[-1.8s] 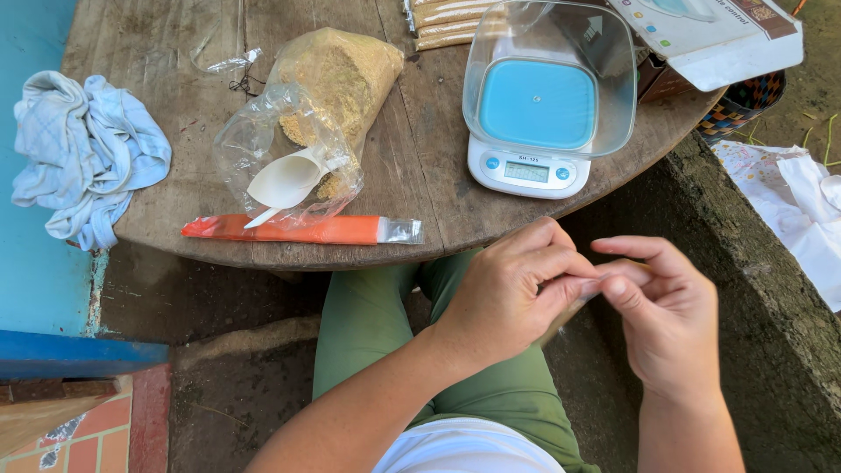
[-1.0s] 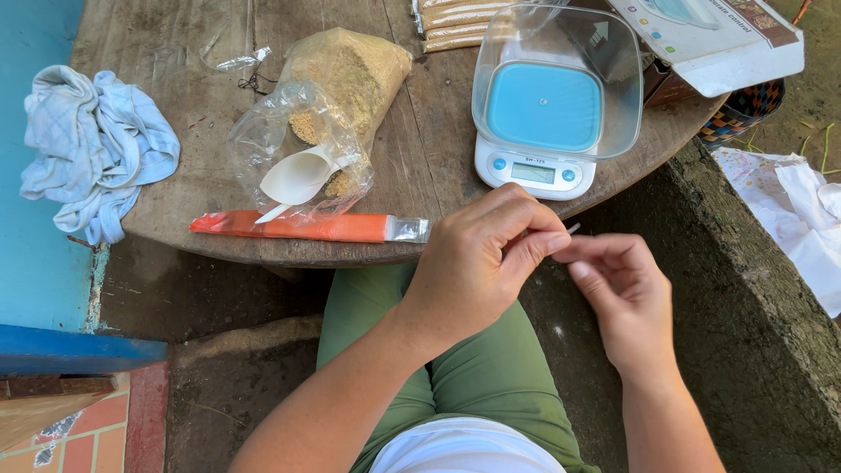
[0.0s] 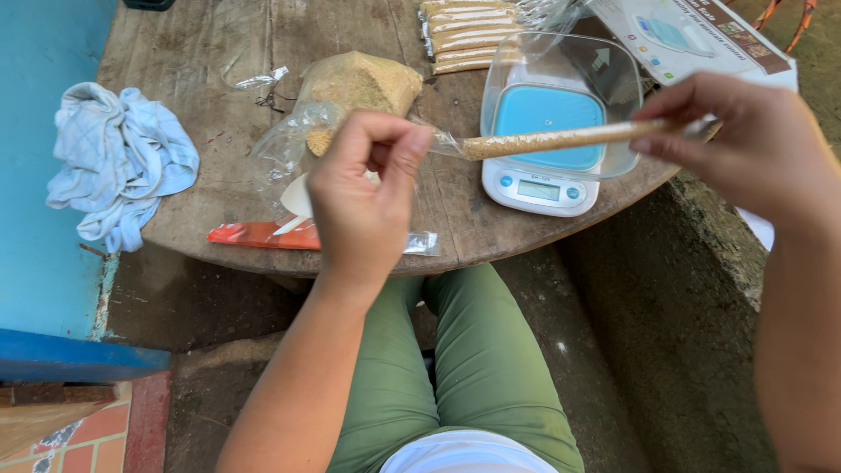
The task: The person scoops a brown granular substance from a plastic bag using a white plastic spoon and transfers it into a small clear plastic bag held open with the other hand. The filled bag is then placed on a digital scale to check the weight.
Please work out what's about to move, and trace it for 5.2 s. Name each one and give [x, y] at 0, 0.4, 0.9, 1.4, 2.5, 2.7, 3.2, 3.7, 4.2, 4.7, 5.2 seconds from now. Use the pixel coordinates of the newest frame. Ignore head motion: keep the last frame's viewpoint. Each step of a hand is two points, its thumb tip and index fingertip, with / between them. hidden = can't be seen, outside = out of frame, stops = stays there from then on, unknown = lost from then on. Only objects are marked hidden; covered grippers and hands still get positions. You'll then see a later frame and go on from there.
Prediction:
narrow clear plastic sachet of brown granules: [552, 139] [523, 128] [527, 131] [525, 139] [525, 139] [525, 139] [525, 139] [525, 139] [525, 139] [518, 136] [502, 139]
left hand: [429, 131]/[415, 139] [445, 142]/[432, 148] [460, 155]/[449, 152] [457, 208]/[413, 146] [486, 251]/[436, 177] [481, 254]/[430, 181] [475, 256]/[427, 185] [481, 254]/[435, 184] [492, 254]/[451, 181] [479, 252]/[433, 180] [474, 255]/[427, 183]
right hand: [640, 143]/[642, 122] [575, 116]/[572, 93] [582, 118]/[559, 88] [598, 200]/[627, 125] [563, 201]/[556, 142] [594, 178]/[586, 152] [598, 206]/[588, 187] [597, 189]/[594, 162] [563, 147]/[545, 106] [538, 157]/[516, 116] [531, 140]/[522, 121]

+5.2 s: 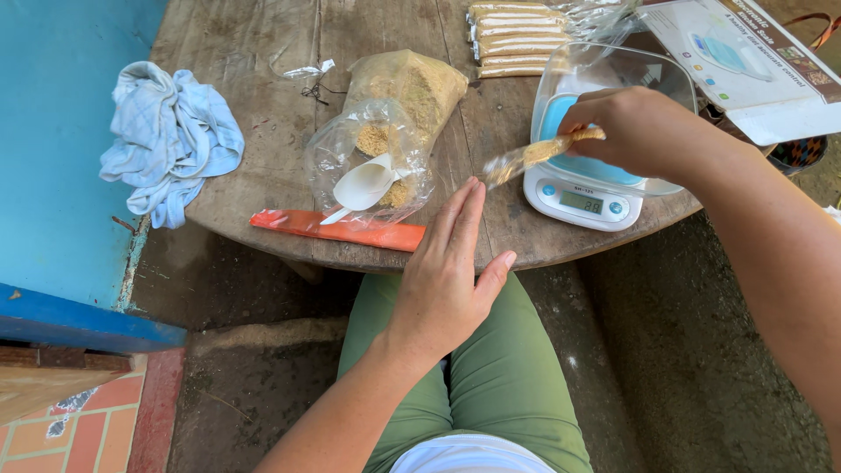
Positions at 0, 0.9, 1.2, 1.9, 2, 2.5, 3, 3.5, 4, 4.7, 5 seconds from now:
narrow clear plastic sachet of brown granules: [545, 150] [520, 154] [452, 205] [384, 229] [347, 222] [278, 180] [193, 177] [196, 175] [185, 209] [287, 156] [269, 288]
left hand: [510, 259]/[473, 183] [509, 181]/[514, 133] [462, 224]/[475, 196] [395, 226]/[414, 225] [361, 212]/[380, 214] [304, 175]/[294, 177] [331, 140]/[324, 127] [340, 139]/[332, 130] [343, 159]/[335, 143] [312, 161]/[297, 158] [310, 199]/[333, 194]
right hand: [570, 154]/[563, 135] [556, 181]/[553, 161] [493, 240]/[486, 224] [427, 280]/[419, 251] [433, 267]/[425, 239] [444, 196]/[438, 162] [388, 165]/[375, 131] [380, 163]/[367, 131] [387, 171]/[370, 137] [393, 184]/[371, 109] [384, 207]/[394, 87]

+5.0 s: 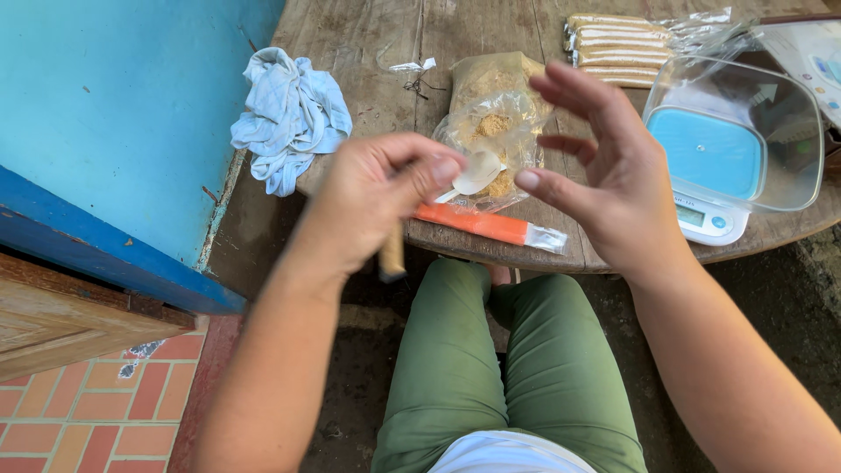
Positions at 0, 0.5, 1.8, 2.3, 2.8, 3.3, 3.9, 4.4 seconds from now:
narrow clear plastic sachet of brown granules: [392, 243] [500, 305] [732, 185] [810, 167] [761, 184] [756, 175] stops
left hand: [449, 166]/[460, 167] [499, 213]/[544, 229] [628, 223]/[623, 213] [721, 144]/[715, 144] [698, 136]/[701, 142] [761, 156]/[806, 120] [691, 267]/[708, 185] [695, 268]/[710, 184]
right hand: [517, 182]/[550, 73] [637, 163]/[613, 129] outside outside outside [821, 253]/outside [719, 305]/outside [717, 303]/outside

